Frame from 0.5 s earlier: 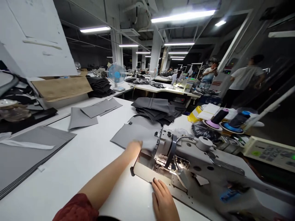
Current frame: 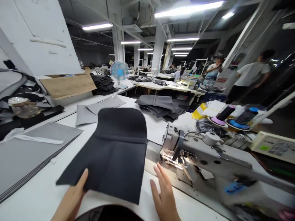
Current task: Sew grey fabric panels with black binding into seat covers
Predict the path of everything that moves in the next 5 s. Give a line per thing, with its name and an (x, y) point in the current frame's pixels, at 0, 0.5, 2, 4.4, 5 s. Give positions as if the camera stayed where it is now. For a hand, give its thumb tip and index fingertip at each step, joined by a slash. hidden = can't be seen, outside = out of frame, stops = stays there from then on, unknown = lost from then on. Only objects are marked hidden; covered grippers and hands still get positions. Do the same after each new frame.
sewn black and grey seat cover: (132, 146) (119, 172) (120, 173) (158, 102) (158, 102)
small seamed grey fabric panel: (86, 116) (86, 116) (86, 116) (88, 116) (119, 153)
large rounded grey fabric panel: (32, 150) (32, 150) (32, 150) (32, 150) outside
right hand: (152, 182)/(152, 168) (138, 202)/(136, 180) outside unknown

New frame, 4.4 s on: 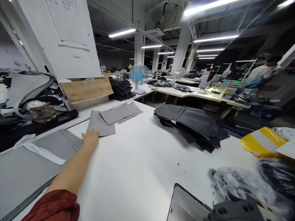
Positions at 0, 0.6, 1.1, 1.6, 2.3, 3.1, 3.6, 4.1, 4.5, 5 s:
small seamed grey fabric panel: (99, 125) (125, 196) (138, 187) outside hidden hidden hidden hidden hidden hidden
large rounded grey fabric panel: (30, 169) outside outside outside outside outside outside outside outside outside
left hand: (103, 134)/(104, 132) (48, 183)/(52, 171) (68, 211)/(79, 180) outside outside outside unknown

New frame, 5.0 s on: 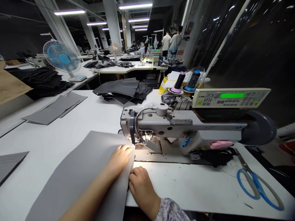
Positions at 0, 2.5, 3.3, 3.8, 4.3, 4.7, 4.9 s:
large rounded grey fabric panel: (88, 177) (99, 160) (97, 156) (98, 157) (98, 161) stops
small black fabric tab: hidden hidden hidden hidden (121, 158) (127, 147) (127, 145)
left hand: (128, 155)/(133, 150) (131, 146)/(134, 149) (126, 149)/(132, 148) (133, 162)/(138, 159) (129, 158)/(129, 160) (130, 146)/(129, 147) (130, 143)/(129, 142)

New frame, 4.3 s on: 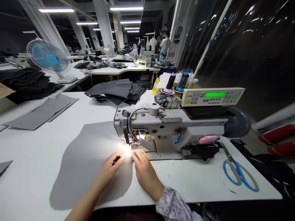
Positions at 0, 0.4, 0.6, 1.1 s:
large rounded grey fabric panel: (92, 164) (90, 164) (90, 163) (91, 157)
small black fabric tab: (116, 160) (122, 148) (122, 146) (123, 145)
left hand: (125, 158)/(125, 160) (125, 147)/(124, 148) (125, 144)/(124, 143) (125, 143)/(125, 142)
right hand: (135, 167)/(130, 155) (120, 176)/(120, 162) (120, 177)/(120, 162) (106, 181)/(113, 157)

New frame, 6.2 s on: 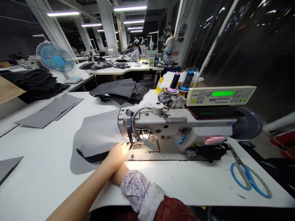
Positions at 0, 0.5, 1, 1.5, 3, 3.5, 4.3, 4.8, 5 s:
large rounded grey fabric panel: (99, 140) (94, 148) (86, 155) (82, 167) (93, 145) (94, 142) (84, 163) (84, 176) (85, 176)
left hand: (124, 151)/(130, 145) (129, 150)/(131, 150) (124, 152)/(131, 149) (126, 155)/(131, 148) (126, 156)/(127, 154) (127, 153)/(129, 153) (129, 148)/(132, 148) (121, 159)/(126, 156) (122, 157)/(126, 153)

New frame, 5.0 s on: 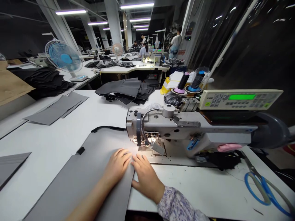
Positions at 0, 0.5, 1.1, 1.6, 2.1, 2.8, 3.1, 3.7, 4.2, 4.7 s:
large rounded grey fabric panel: (90, 177) (96, 168) (97, 167) (96, 167) (95, 168) (97, 168) stops
small black fabric tab: hidden hidden hidden hidden hidden hidden hidden hidden (147, 167) (130, 148)
left hand: (127, 159)/(131, 154) (129, 148)/(132, 144) (130, 145)/(131, 144) (130, 163)/(136, 153) (129, 158)/(134, 151) (132, 156)/(137, 155) (133, 156)/(138, 154) (137, 165)/(137, 157) (146, 165)/(146, 171) (131, 146)/(131, 148)
right hand: (131, 180)/(129, 165) (140, 165)/(131, 160) (140, 162)/(132, 157) (137, 158)/(139, 161) (133, 175)/(129, 178) (135, 167)/(131, 167) (134, 163)/(131, 164) (165, 137)/(163, 140) (153, 171)/(144, 171) (132, 170)/(131, 160)

